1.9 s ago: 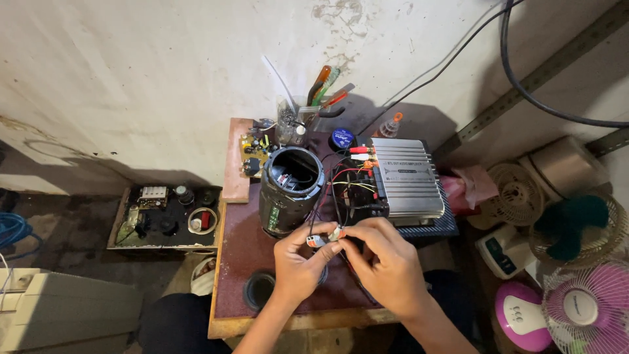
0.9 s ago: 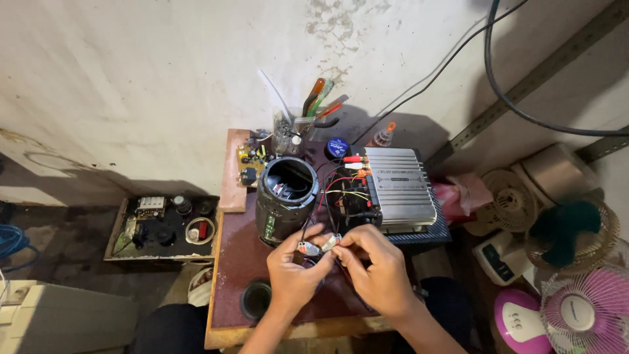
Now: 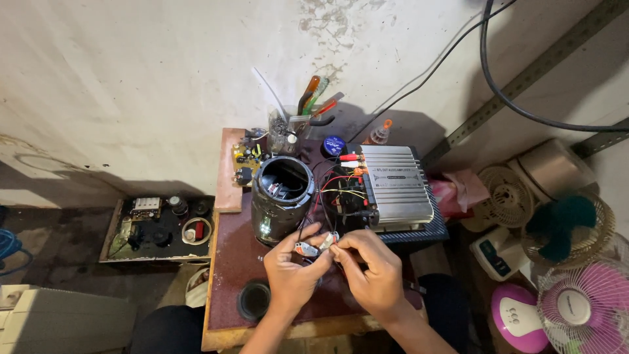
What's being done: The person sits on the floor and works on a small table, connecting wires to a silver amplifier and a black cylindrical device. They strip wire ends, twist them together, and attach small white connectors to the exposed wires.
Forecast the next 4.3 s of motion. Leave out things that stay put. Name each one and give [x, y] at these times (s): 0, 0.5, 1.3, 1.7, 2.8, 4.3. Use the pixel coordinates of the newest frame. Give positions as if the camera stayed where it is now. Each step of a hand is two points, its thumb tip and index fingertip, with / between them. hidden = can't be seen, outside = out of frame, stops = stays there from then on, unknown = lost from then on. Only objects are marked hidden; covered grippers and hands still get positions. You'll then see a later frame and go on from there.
thin black cable with red RCA plug: [321, 196] [320, 195] [320, 196] [320, 196] [318, 191] [338, 173]
left hand: [333, 247]/[318, 225] [331, 246]/[317, 223] [330, 248]/[318, 221] [331, 248]/[319, 222] [330, 249]/[319, 225] [335, 251]/[331, 237]
right hand: [335, 247]/[337, 249] [333, 247]/[335, 243] [339, 248]/[335, 240] [337, 249]/[336, 242] [338, 229]/[317, 223] [341, 183]/[341, 176]

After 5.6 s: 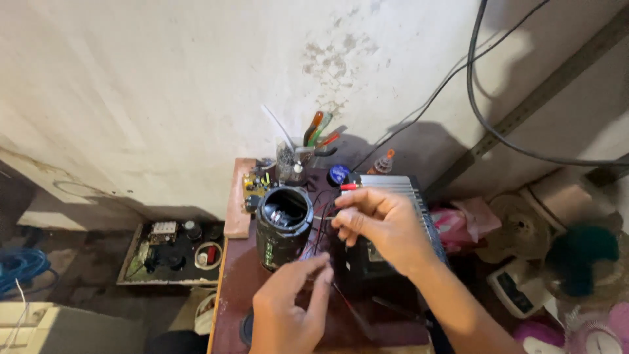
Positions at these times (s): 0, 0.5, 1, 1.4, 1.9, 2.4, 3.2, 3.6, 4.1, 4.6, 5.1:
thin black cable with red RCA plug: [332, 206] [335, 218] [344, 232] [342, 242] [344, 242] [345, 244] [351, 245] [358, 240] [345, 239] [329, 212] [329, 214]
left hand: [326, 273]/[327, 258] [329, 234]/[332, 223] [335, 241]/[343, 239] [341, 247]/[345, 243] [341, 247]/[345, 244] [343, 248]/[347, 249] [344, 253]/[346, 257] [342, 248]/[347, 246] [321, 242]/[325, 236] [315, 242]/[321, 237] [316, 241]/[321, 233]
right hand: [341, 215]/[339, 207] [331, 234]/[343, 228] [350, 240]/[343, 231] [351, 244]/[341, 236] [349, 245]/[346, 242] [352, 247]/[347, 245] [363, 237]/[361, 244] [390, 242]/[388, 253] [376, 264]/[378, 262] [349, 186]/[346, 189] [343, 183]/[344, 191]

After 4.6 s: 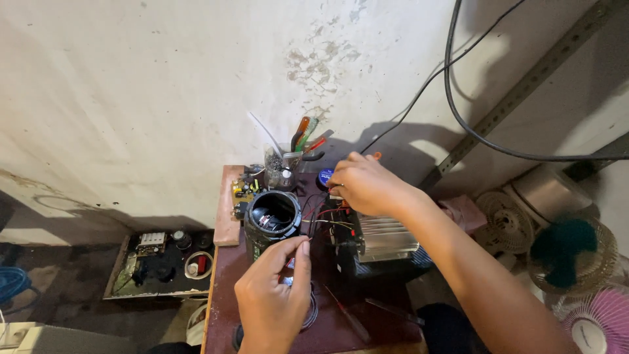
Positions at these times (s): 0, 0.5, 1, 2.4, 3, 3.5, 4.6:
thin black cable with red RCA plug: [316, 216] [317, 218] [315, 214] [319, 261] [383, 349] outside outside
left hand: [302, 247]/[308, 241] [303, 246]/[308, 238] [306, 244]/[310, 237] [315, 267]/[330, 267] outside outside outside
right hand: [336, 190]/[333, 193] [330, 187]/[332, 195] [331, 187]/[329, 198] [369, 242]/[361, 242] [394, 346]/[382, 334] outside outside

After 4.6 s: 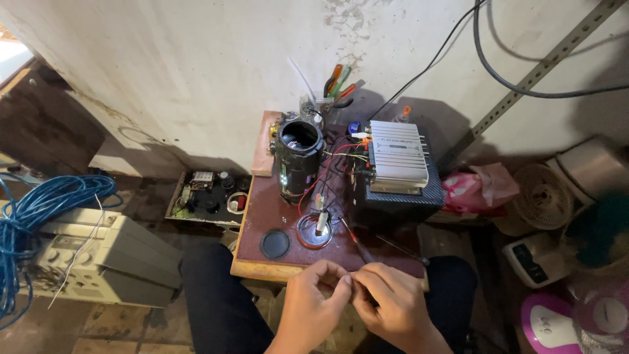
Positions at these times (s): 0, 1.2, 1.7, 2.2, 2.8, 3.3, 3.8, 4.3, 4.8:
thin black cable with red RCA plug: [348, 279] [341, 264] [350, 261] [354, 258] [358, 258] [358, 260] [349, 272] [342, 277] [336, 271]
left hand: [348, 279]/[347, 283] [344, 253]/[348, 261] [356, 260]/[360, 264] [355, 260]/[358, 264] [358, 261]/[362, 264] [358, 261]/[363, 265] [352, 272]/[359, 277] [346, 279]/[351, 275] [356, 267]/[353, 264]
right hand: [355, 278]/[355, 278] [396, 247]/[393, 253] [382, 254]/[374, 246] [371, 254]/[371, 249] [374, 261]/[370, 255] [371, 255]/[372, 259] [377, 261]/[377, 267] [376, 269]/[377, 274] [372, 261]/[372, 265]

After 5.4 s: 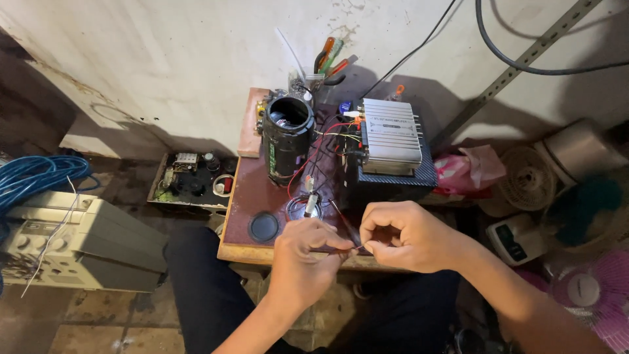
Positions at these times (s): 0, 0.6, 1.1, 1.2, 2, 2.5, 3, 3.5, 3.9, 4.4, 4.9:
thin black cable with red RCA plug: [339, 252] [339, 241] [340, 225] [340, 224] [343, 220] [343, 225] [349, 236] stops
left hand: [341, 252]/[350, 248] [350, 240]/[357, 234] [349, 226]/[348, 215] [350, 229]/[348, 216] [346, 225]/[349, 215] [351, 230]/[354, 220] [355, 236]/[358, 241] [347, 235]/[352, 241] [352, 237]/[355, 241] [351, 242]/[353, 249] [351, 241]/[350, 247]
right hand: [375, 247]/[374, 252] [375, 234]/[375, 239] [360, 217]/[362, 224] [356, 221]/[360, 226] [357, 224]/[357, 210] [356, 219]/[355, 223] [361, 229]/[366, 237] [367, 235]/[359, 227] [365, 236]/[360, 235] [366, 240]/[365, 239] [368, 235]/[366, 235]

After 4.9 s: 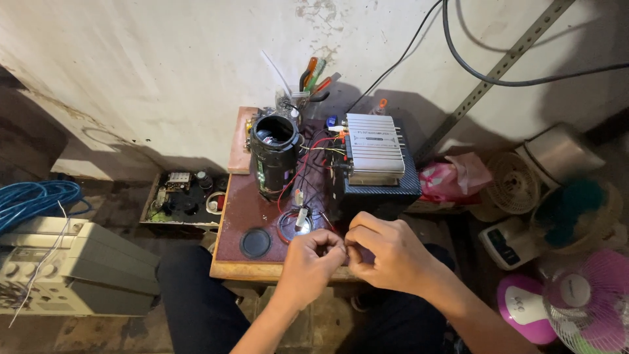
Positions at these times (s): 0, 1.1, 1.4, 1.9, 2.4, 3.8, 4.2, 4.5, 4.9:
thin black cable with red RCA plug: [342, 249] [334, 259] [335, 260] [339, 258] [342, 256] [337, 241] [343, 247] stops
left hand: [340, 252]/[340, 258] [341, 258]/[346, 268] [344, 260]/[347, 267] [345, 258]/[353, 260] [352, 259]/[351, 252] [338, 235]/[342, 229] [338, 236]/[340, 227] [343, 239]/[346, 234] [333, 240]/[338, 240]
right hand: [355, 245]/[353, 245] [358, 254]/[351, 243] [355, 252]/[351, 252] [361, 241]/[357, 247] [358, 239]/[362, 246] [339, 249]/[335, 232] [340, 249]/[339, 247] [346, 247]/[346, 243] [347, 248]/[344, 242]

